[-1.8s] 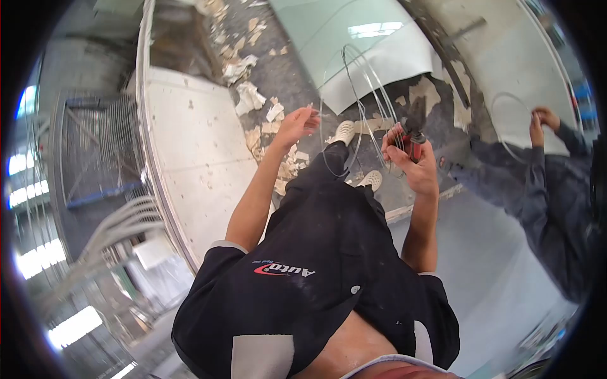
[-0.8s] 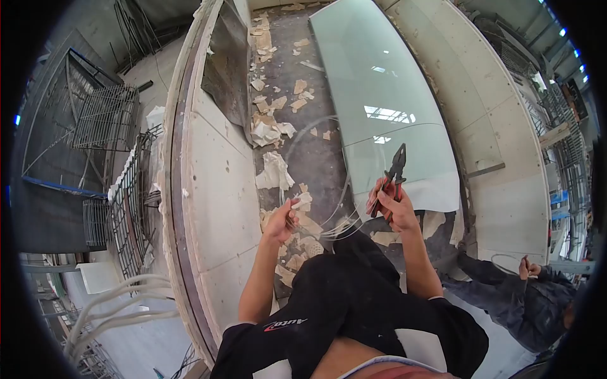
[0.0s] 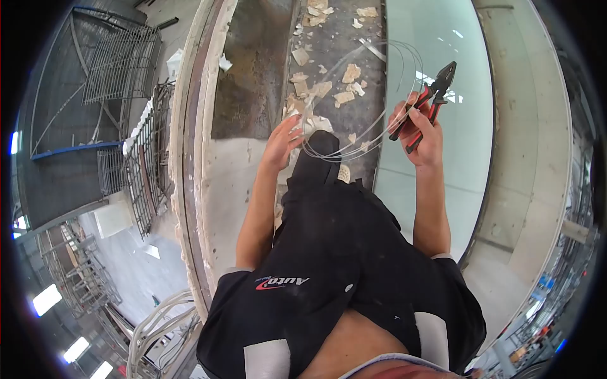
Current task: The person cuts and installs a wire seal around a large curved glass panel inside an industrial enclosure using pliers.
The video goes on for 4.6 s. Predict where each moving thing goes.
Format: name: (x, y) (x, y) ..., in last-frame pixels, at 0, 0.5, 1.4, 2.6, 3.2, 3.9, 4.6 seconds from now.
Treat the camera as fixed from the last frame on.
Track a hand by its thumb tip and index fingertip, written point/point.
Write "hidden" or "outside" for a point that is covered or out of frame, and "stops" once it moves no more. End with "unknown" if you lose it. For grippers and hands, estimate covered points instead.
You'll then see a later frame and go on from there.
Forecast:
red and black pliers: (432, 96) outside outside hidden hidden hidden hidden
coil of thin silver wire: (360, 102) outside outside hidden hidden hidden hidden
left hand: (290, 119)/(298, 116) outside outside unknown
right hand: (412, 112)/(408, 102) outside outside unknown

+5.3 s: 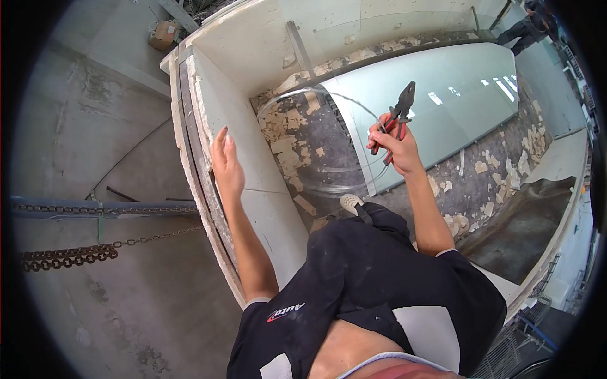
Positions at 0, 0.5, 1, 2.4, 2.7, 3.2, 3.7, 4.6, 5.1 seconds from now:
red and black pliers: (397, 116) (365, 143) (365, 174) (382, 162) (401, 157) (393, 176) (407, 162) stops
coil of thin silver wire: (327, 140) (328, 156) (361, 188) (358, 183) (365, 193) (372, 200) (370, 196) (363, 185) (368, 192)
left hand: (232, 139)/(231, 129) (334, 138)/(323, 142) (355, 144)/(338, 153) (373, 167)/(363, 166) (381, 191)/(371, 185) (383, 195)/(384, 187) (375, 179)/(368, 175) (365, 174)/(366, 165) (365, 180)/(369, 176)
right hand: (377, 133)/(382, 130) (353, 152)/(359, 140) (380, 163)/(379, 157) (385, 172)/(388, 159) (392, 178)/(394, 172) (381, 201)/(382, 193) (388, 179)/(398, 177) (391, 176)/(400, 175) (394, 174)/(400, 173)

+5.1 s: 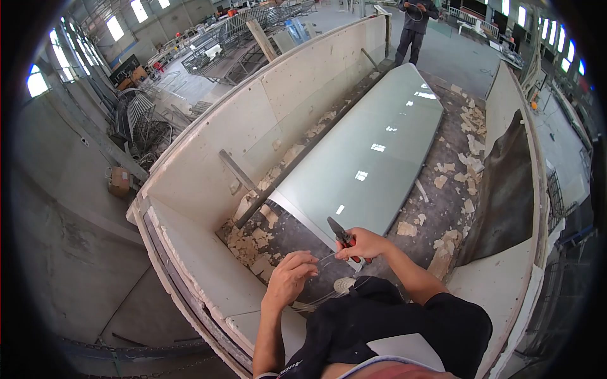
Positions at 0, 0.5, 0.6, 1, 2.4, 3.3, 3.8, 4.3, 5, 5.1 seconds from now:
red and black pliers: (345, 239) (343, 244) (346, 242) (335, 257) (325, 253) (327, 279) (335, 265) (343, 247) (317, 260) (321, 254)
coil of thin silver wire: (322, 280) (327, 271) (327, 270) (308, 288) (288, 278) (279, 275) (300, 296) (293, 267) (259, 291) (266, 286)
left hand: (314, 273)/(314, 269) (326, 273)/(318, 267) (324, 276)/(319, 272) (299, 257)/(301, 270) (277, 259)/(286, 251) (240, 259)/(260, 262) (292, 270)/(286, 277) (224, 264)/(236, 267) (233, 252)/(244, 241) (252, 251)/(262, 247)
right hand: (338, 256)/(344, 252) (338, 263)/(345, 259) (338, 257)/(343, 254) (325, 270)/(333, 266) (312, 264)/(323, 265) (317, 280)/(322, 274) (322, 273)/(326, 270) (327, 258)/(333, 257) (307, 264)/(316, 264) (310, 258)/(319, 259)

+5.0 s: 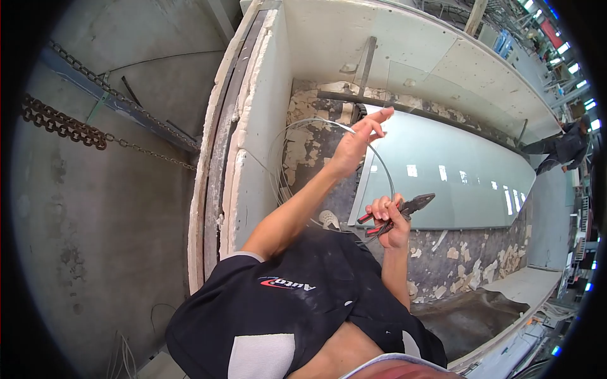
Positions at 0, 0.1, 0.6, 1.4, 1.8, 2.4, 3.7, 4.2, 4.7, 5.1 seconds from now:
red and black pliers: (402, 210) (410, 211) (418, 206) (368, 213) (355, 215) (353, 222) (423, 206) (387, 205) (369, 217) (384, 206)
coil of thin silver wire: (332, 175) (340, 178) (351, 187) (395, 161) (409, 173) (336, 198) (374, 192) (381, 201) (363, 176) (357, 157)
left hand: (363, 124)/(379, 128) (376, 142)/(378, 148) (351, 113)/(369, 124) (371, 125)/(358, 144) (378, 168)/(366, 175) (335, 158)/(329, 157) (350, 166)/(352, 180) (373, 195)/(368, 202) (360, 156)/(367, 166) (374, 157)/(381, 160)
right hand: (394, 204)/(396, 212) (401, 204)/(403, 212) (404, 198)/(406, 204) (370, 217)/(371, 207) (361, 220)/(363, 213) (353, 226)/(354, 217) (414, 205)/(422, 204) (379, 204)/(381, 197) (359, 217)/(361, 211) (373, 203)/(370, 195)

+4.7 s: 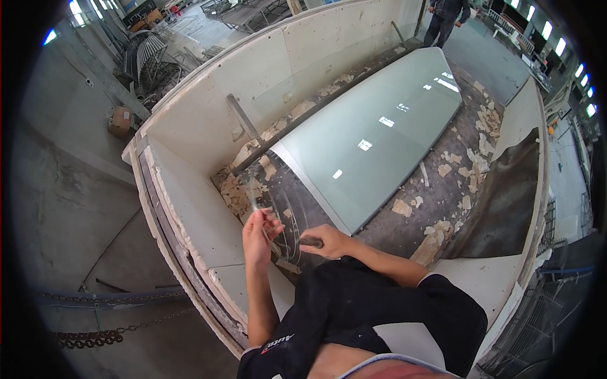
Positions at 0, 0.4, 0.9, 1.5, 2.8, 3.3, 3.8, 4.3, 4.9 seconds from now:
red and black pliers: (313, 243) (313, 226) (317, 219) (378, 175) (353, 188) (329, 228) (309, 233) (258, 239) (251, 193)
coil of thin silver wire: (277, 223) (256, 218) (267, 212) (324, 195) (244, 251) (240, 255) (215, 266) (187, 280) (194, 173)
left hand: (259, 214)/(272, 215) (264, 208)/(273, 203) (306, 235)/(299, 234) (190, 235)/(202, 229) (208, 207)/(203, 205) (196, 211)/(193, 214) (159, 230)/(160, 233) (105, 201)/(125, 209) (73, 152)/(83, 160)
right hand: (304, 250)/(304, 243) (301, 233)/(296, 228) (307, 226)/(309, 223) (368, 175)/(372, 178) (356, 170)/(343, 172) (326, 230)/(328, 229) (313, 238)/(317, 240) (267, 252)/(271, 252) (247, 186)/(251, 191)

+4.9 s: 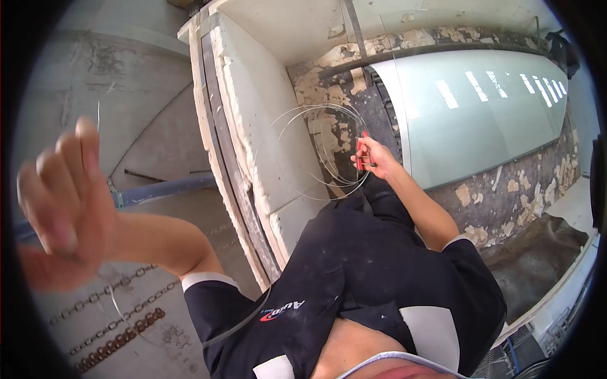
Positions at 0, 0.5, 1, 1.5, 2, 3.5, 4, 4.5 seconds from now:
red and black pliers: (363, 152) (333, 62) outside (320, 4) (456, 79) (532, 148) (539, 233) (526, 284)
coil of thin silver wire: (322, 152) (297, 47) outside outside outside (465, 115) (497, 153) (401, 124)
right hand: (362, 139)/(365, 149) (328, 65)/(333, 78) (293, 5)/(301, 8) (315, 13)/(321, 15) (445, 92)/(434, 95) (510, 133)/(511, 148) (525, 226)/(521, 237) (516, 274)/(513, 285)

